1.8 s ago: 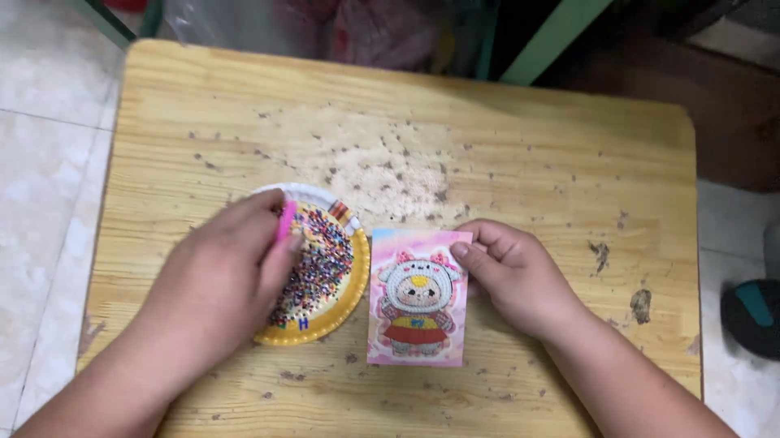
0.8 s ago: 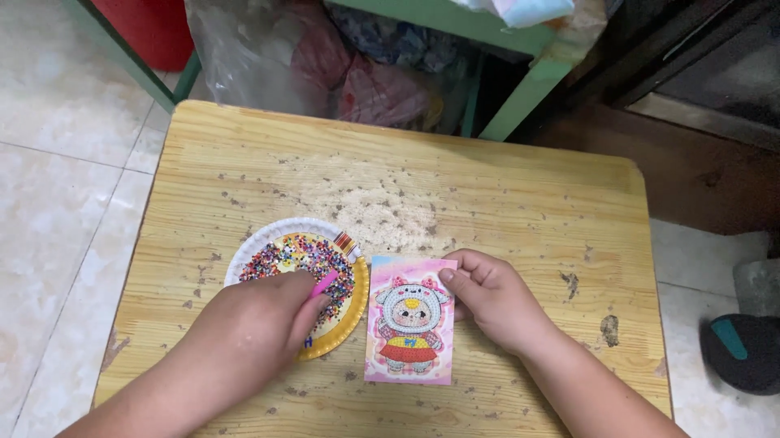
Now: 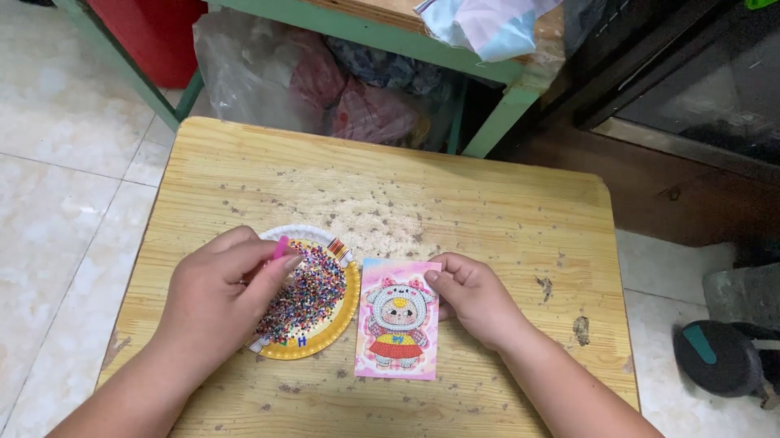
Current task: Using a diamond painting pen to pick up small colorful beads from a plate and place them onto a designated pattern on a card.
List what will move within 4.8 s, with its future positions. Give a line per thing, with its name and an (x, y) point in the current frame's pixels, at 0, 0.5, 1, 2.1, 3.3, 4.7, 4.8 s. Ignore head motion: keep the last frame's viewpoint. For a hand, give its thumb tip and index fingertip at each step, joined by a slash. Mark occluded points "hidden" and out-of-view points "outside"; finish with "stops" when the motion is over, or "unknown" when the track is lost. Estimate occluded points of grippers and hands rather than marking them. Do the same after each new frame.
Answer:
pink diamond painting pen: (280, 249) (277, 255) (270, 263) (231, 238) (160, 302) (221, 242) (227, 242)
pink cartoon pattern card: (399, 319) (398, 316) (395, 313) (412, 329) (459, 322) (412, 286) (412, 286)
left hand: (290, 261)/(292, 260) (291, 259)/(299, 255) (289, 260)/(295, 253) (240, 229)/(257, 243) (170, 283)/(188, 310) (239, 239)/(243, 256) (242, 242)/(241, 268)
right hand: (428, 275)/(419, 281) (429, 274)/(421, 279) (429, 272)/(421, 275) (442, 278)/(436, 278) (473, 276)/(469, 277) (443, 252)/(437, 248) (443, 252)/(437, 248)

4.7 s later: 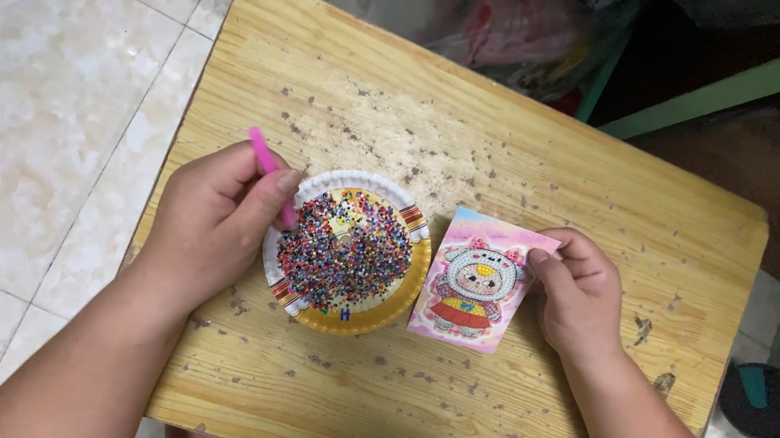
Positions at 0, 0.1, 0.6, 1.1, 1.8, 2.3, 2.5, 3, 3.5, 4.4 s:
pink diamond painting pen: (272, 176) (279, 177) (290, 187) (324, 214) (364, 247) (450, 293) (449, 291) (448, 288) (449, 286) (347, 161)
left hand: (295, 177)/(295, 200) (299, 182)/(290, 215) (307, 194)/(292, 230) (339, 217)/(342, 220) (386, 256)/(397, 245) (465, 297)/(472, 282) (466, 293)/(473, 277) (466, 293)/(472, 276) (466, 291)/(472, 274) (357, 158)/(365, 183)
right hand: (535, 253)/(530, 246) (536, 253)/(530, 246) (534, 252)/(530, 246) (528, 250)/(522, 247) (522, 244)/(514, 242) (520, 246)/(512, 244) (520, 247)/(511, 244) (521, 248)/(512, 245) (520, 247)/(511, 244) (527, 244)/(520, 245)

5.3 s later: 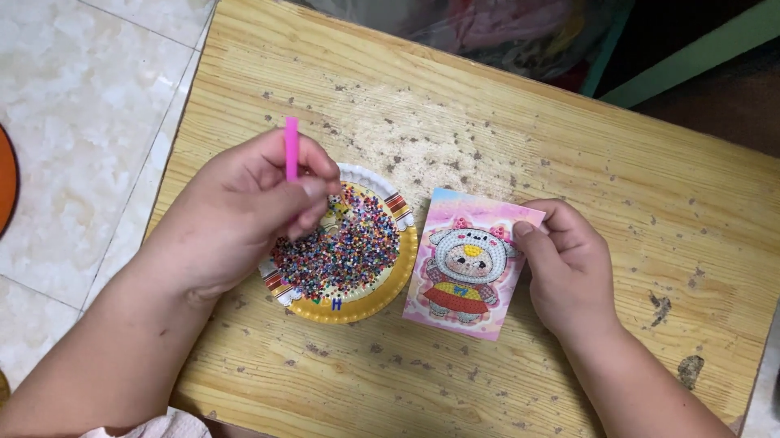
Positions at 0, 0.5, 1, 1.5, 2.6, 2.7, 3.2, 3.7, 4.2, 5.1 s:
pink diamond painting pen: (291, 164) (290, 195) (272, 180) (221, 204) (300, 207) (299, 206) (306, 211) (291, 193) (304, 207) (306, 209)
left hand: (326, 190)/(330, 181) (339, 226)/(337, 224) (273, 184)/(272, 202) (258, 189)/(261, 200) (318, 215)/(328, 215) (317, 216)/(328, 215) (325, 220)/(334, 220) (307, 198)/(313, 203) (326, 213)/(331, 217) (326, 217)/(333, 223)

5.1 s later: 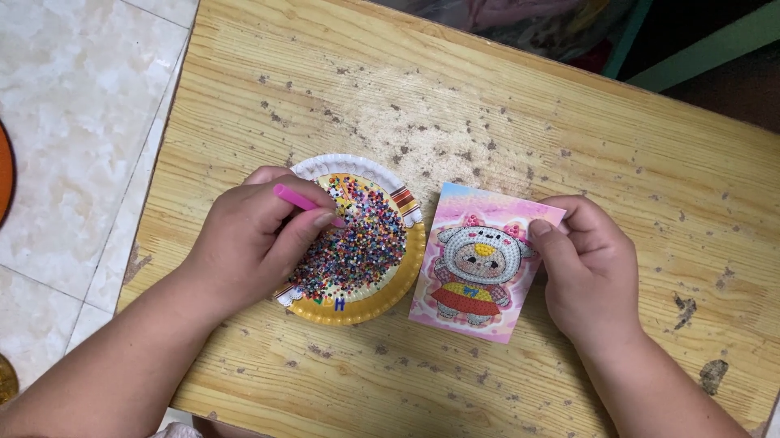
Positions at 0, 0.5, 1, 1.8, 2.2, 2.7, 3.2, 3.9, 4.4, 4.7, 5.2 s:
pink diamond painting pen: (306, 204) (302, 202) (288, 202) (297, 198) (310, 208) (304, 208) (417, 283) (434, 283) (433, 280) (339, 220) (293, 158)
left hand: (327, 213)/(336, 220) (323, 210)/(325, 210) (306, 209)/(319, 204) (318, 203)/(328, 211) (339, 221)/(338, 220) (332, 217)/(337, 219) (440, 281)/(456, 265) (453, 279)/(467, 266) (454, 277)/(467, 264) (384, 221)/(397, 218) (309, 164)/(297, 199)

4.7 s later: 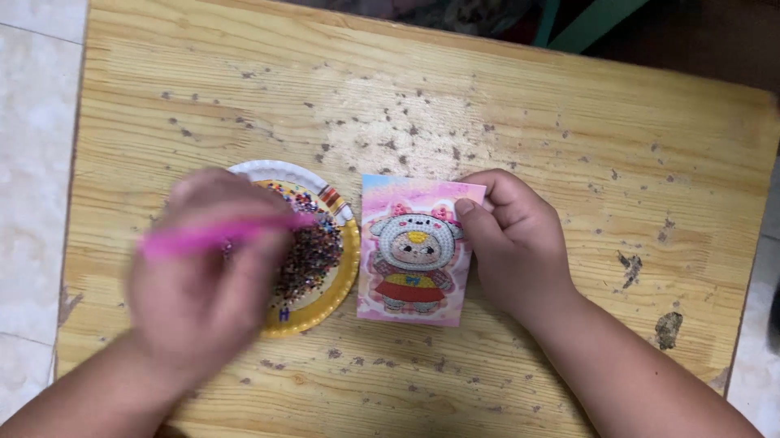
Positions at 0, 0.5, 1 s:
pink diamond painting pen: (228, 234) (195, 174) (204, 163)
left hand: (279, 228)/(297, 222) (213, 179)/(209, 216) (233, 184)/(235, 190)

